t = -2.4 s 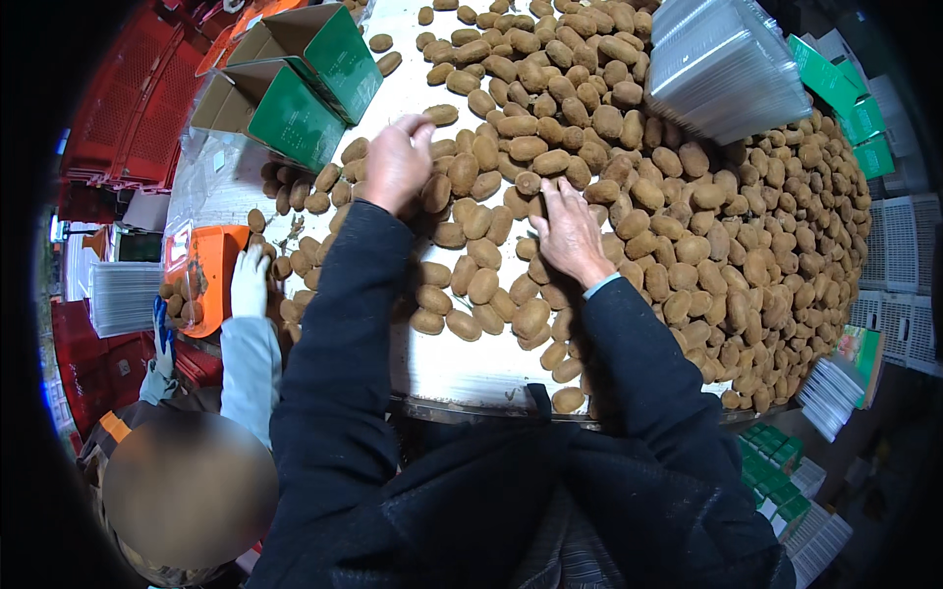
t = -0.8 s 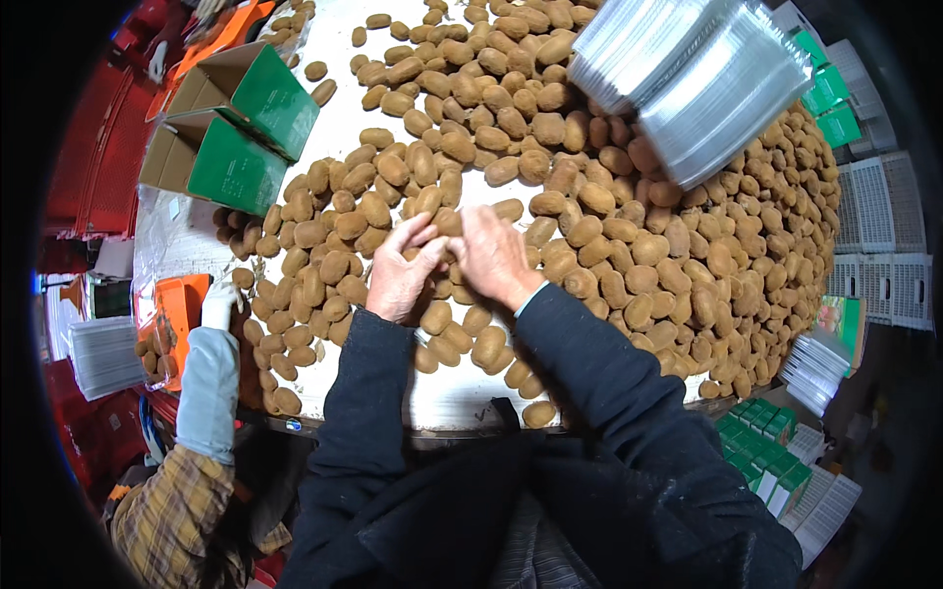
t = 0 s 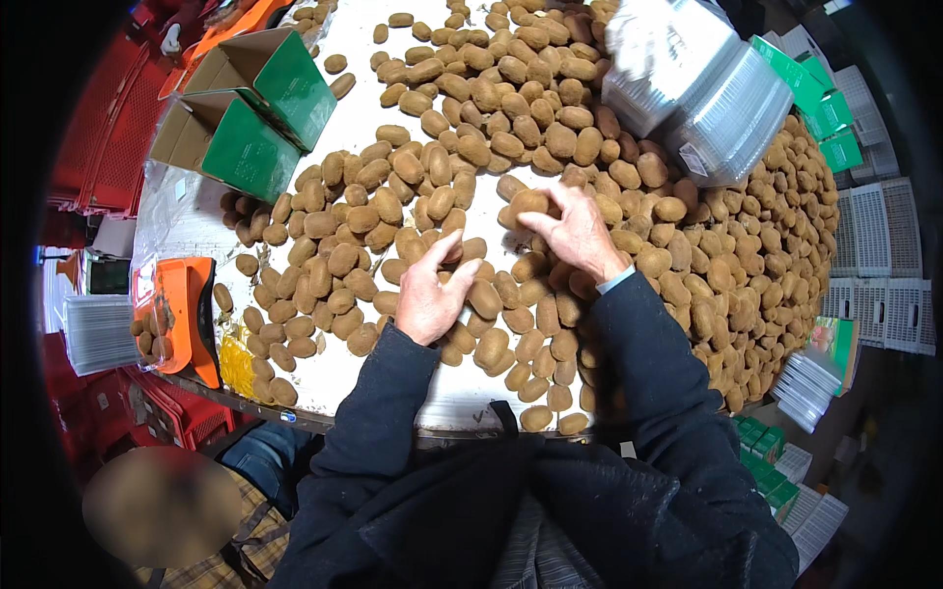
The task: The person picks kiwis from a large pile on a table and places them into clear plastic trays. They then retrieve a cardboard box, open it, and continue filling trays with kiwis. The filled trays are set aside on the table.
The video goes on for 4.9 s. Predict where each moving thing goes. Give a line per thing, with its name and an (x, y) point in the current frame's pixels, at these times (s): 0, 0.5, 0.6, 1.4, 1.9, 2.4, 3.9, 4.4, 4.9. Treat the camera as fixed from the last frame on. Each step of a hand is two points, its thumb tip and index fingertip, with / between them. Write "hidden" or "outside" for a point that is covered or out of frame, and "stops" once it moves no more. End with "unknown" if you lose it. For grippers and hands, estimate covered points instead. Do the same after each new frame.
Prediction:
brown kiwi: (449, 255) (466, 332) (468, 354) hidden hidden hidden hidden hidden hidden
large brown kiwi: (529, 203) (496, 285) (493, 310) (417, 426) (389, 468) (410, 443) (177, 137) hidden hidden
large brown kiwi: hidden hidden hidden hidden hidden hidden hidden (575, 185) (483, 221)
left hand: (477, 265)/(459, 230) (483, 288)/(488, 281) (477, 313)/(485, 304) (405, 499)/(414, 492) (358, 446)/(366, 436) (386, 411)/(398, 404) (154, 143)/(183, 129) (474, 171)/(479, 173) (504, 215)/(495, 199)
right hand: (525, 216)/(535, 196) (525, 278)/(515, 247) (530, 268)/(520, 244) (494, 347)/(481, 333) (568, 174)/(573, 167) (566, 135)/(564, 130) (572, 286)/(568, 272) (594, 200)/(604, 194) (517, 210)/(512, 197)

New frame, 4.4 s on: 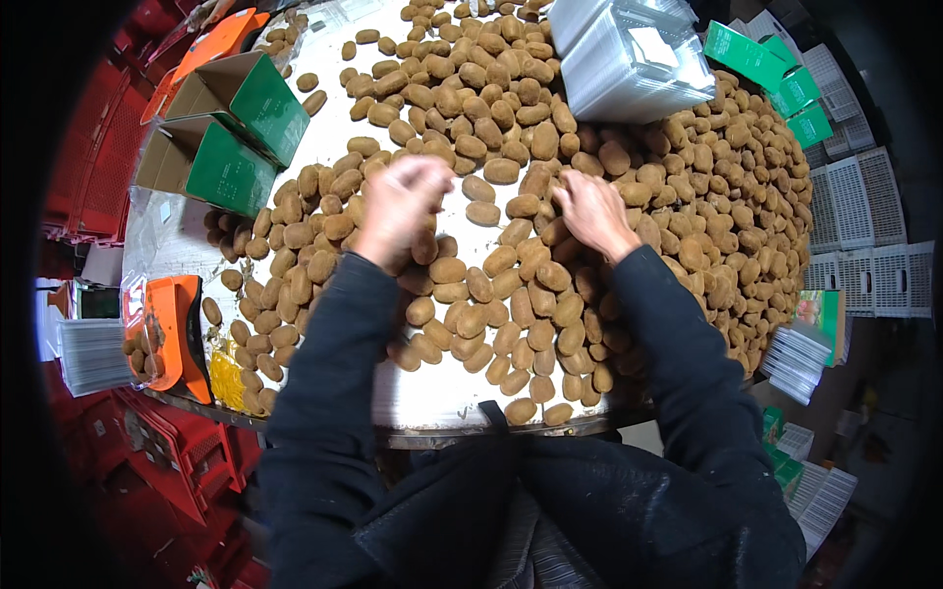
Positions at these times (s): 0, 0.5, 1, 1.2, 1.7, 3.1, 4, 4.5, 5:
large brown kiwi: (539, 180) (452, 221) (447, 289) (456, 284) (247, 202) hidden hidden hidden hidden
large brown kiwi: hidden (545, 139) (521, 139) (481, 208) (238, 154) hidden hidden hidden hidden
left hand: (437, 171)/(443, 173) (471, 213)/(463, 200) (445, 244)/(466, 246) (450, 244)/(463, 223) (209, 174)/(249, 144) (508, 331)/(501, 307) (497, 323)/(499, 298) (592, 329)/(588, 276) (507, 292)/(501, 271)
right hand: (559, 193)/(569, 186) (484, 208)/(478, 196) (531, 153)/(530, 134) (485, 231)/(489, 183) (584, 252)/(579, 232) (528, 310)/(536, 274) (578, 335)/(580, 323) (631, 296)/(652, 269) (523, 297)/(530, 255)

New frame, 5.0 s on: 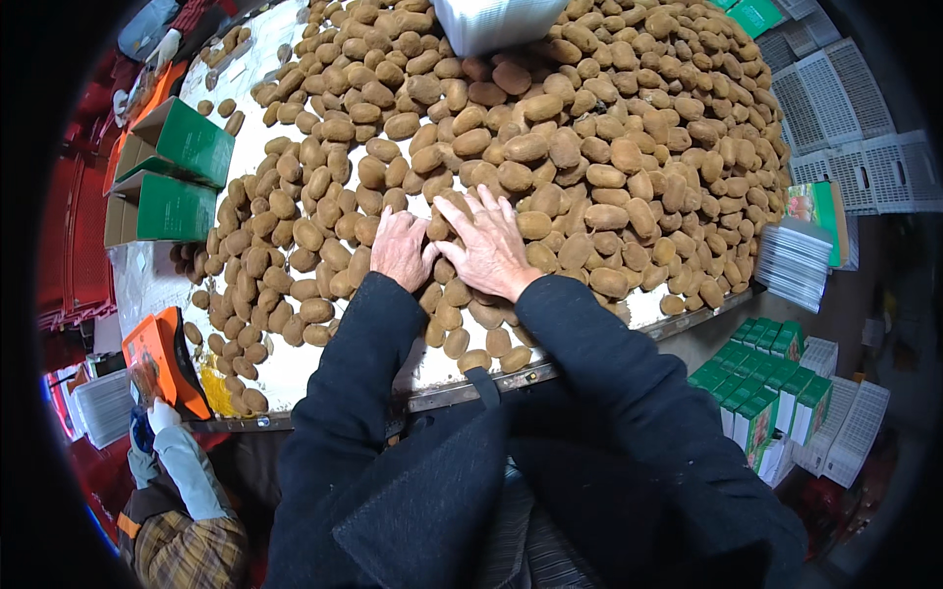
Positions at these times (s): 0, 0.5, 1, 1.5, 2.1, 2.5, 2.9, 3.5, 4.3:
brown kiwi: hidden hidden hidden hidden hidden hidden hidden (464, 180) (131, 213)
left hand: (439, 243)/(428, 223) (426, 180)/(413, 166) (471, 156)/(464, 124) (403, 119)/(397, 117) (429, 172)/(430, 168) (474, 149)/(471, 150) (469, 162)/(463, 152) (476, 190)/(470, 172) (92, 227)/(121, 213)
right hand: (446, 242)/(442, 198) (511, 179)/(520, 161) (515, 186)/(530, 168) (531, 100)/(555, 91) (498, 190)/(498, 172) (541, 144)/(533, 122) (520, 135)/(528, 119) (483, 168)/(476, 169) (532, 156)/(531, 166)

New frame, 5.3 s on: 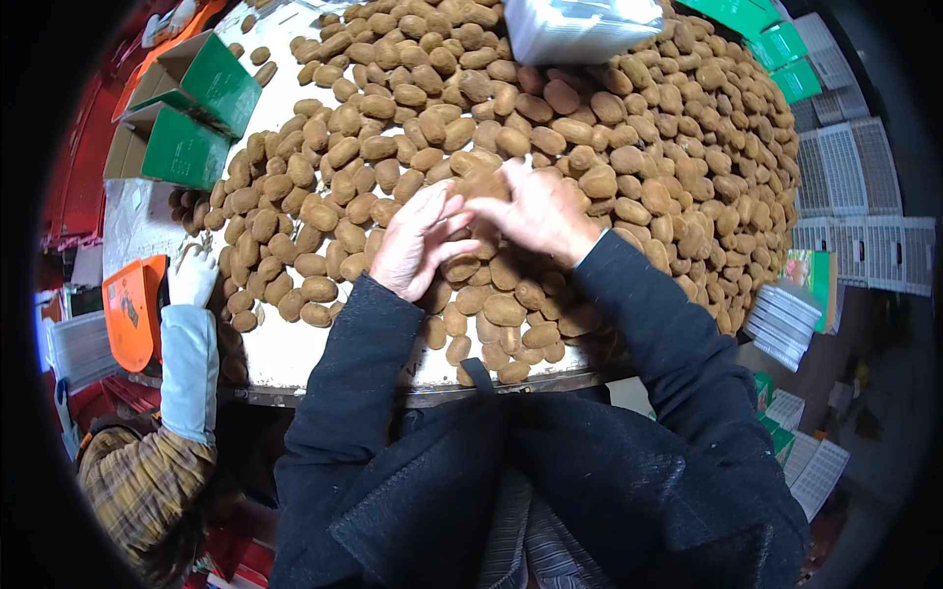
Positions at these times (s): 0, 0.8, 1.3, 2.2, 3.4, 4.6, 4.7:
oblong brown kiwi: hidden hidden (540, 302) (531, 320) (444, 387) (412, 482) hidden
brown kiwi: hidden hidden hidden (500, 327) (449, 428) hidden hidden
left hand: (435, 194)/(450, 185) (474, 267)/(482, 221) (445, 239)/(440, 202) (533, 342)/(527, 313) (444, 399)/(446, 381) (394, 478)/(390, 477) (389, 471)/(393, 465)
right hand: (473, 203)/(508, 181) (501, 280)/(536, 237) (526, 324)/(530, 295) (578, 297)/(573, 279) (610, 230)/(628, 217) (470, 430)/(464, 419) (475, 420)/(473, 411)

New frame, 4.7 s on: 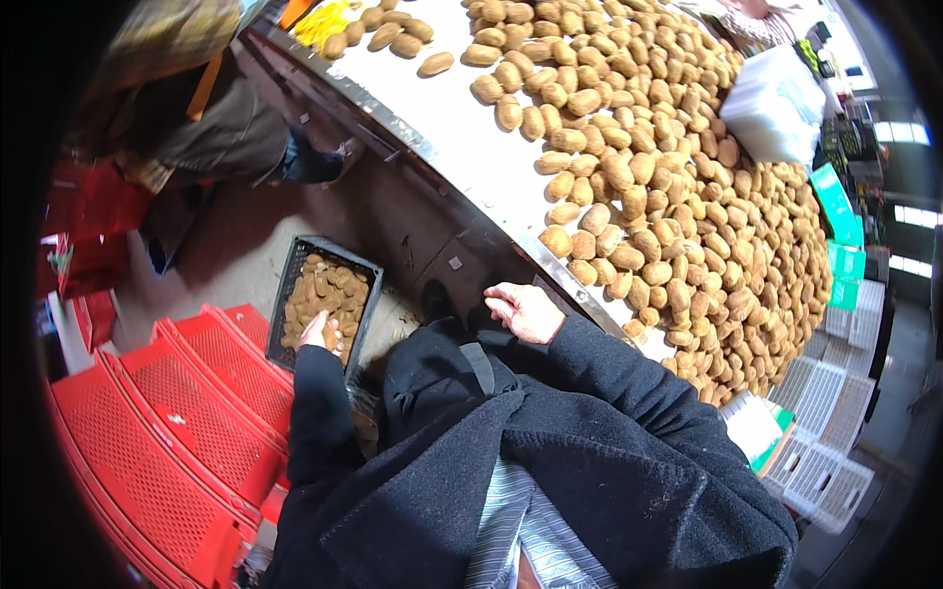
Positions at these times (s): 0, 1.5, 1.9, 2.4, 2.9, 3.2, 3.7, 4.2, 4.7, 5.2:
clear plastic clamshell tray: hidden hidden hidden hidden hidden hidden hidden (754, 451) (756, 451) (775, 463)
left hand: (319, 308)/(323, 309) (568, 206)/(563, 195) (580, 219)/(578, 219) (606, 249)/(603, 247) (607, 229)/(603, 225) (613, 231)/(609, 225) (612, 231)/(610, 230) (605, 234)/(603, 233) (611, 239)/(609, 240) (605, 238)/(603, 242)
right hand: (488, 304)/(486, 299) (647, 296)/(648, 288) (683, 338)/(691, 338) (672, 231)/(699, 224) (717, 254)/(719, 252) (773, 421)/(785, 432) (741, 455)/(736, 458) (745, 453)/(736, 453) (745, 454)/(735, 455) (768, 470)/(762, 474)

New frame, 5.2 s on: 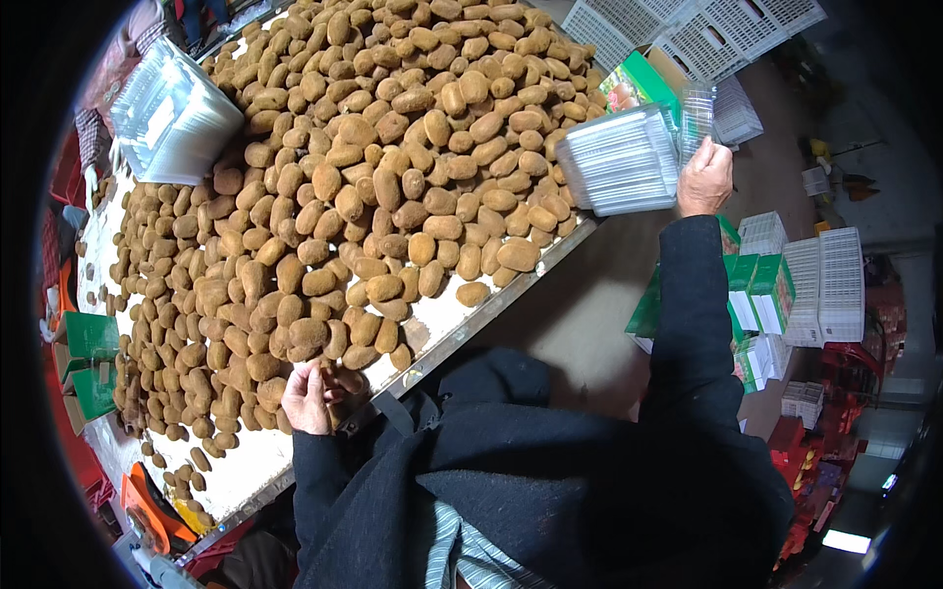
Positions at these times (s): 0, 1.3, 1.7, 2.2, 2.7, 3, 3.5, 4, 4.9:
clear plastic clamshell tray: (697, 121) (235, 475) (229, 470) (231, 436) (233, 436) (232, 430) (224, 431) (230, 433) (225, 439)
brown kiwi: hidden (228, 398) (224, 388) (244, 455) (248, 462) (243, 463) (244, 482) stops
brown kiwi: hidden hidden hidden hidden (202, 370) (218, 400) (245, 443) (251, 446) (249, 459)
brown kiwi: hidden hidden hidden hidden hidden hidden hidden (197, 350) (247, 446)
left hand: (311, 367)/(317, 363) (244, 502)/(235, 492) (230, 495)/(225, 486) (233, 474)/(219, 467) (225, 467)/(224, 459) (220, 457)/(224, 449) (220, 466)/(228, 464) (226, 460)/(232, 456) (225, 480)/(232, 476)
right hand: (702, 138)/(706, 148) (281, 474)/(257, 464) (244, 401)/(240, 392) (218, 390)/(196, 376) (201, 388)/(204, 365) (250, 483)/(237, 461) (210, 372)/(184, 343) (213, 371)/(192, 357) (207, 413)/(184, 405)

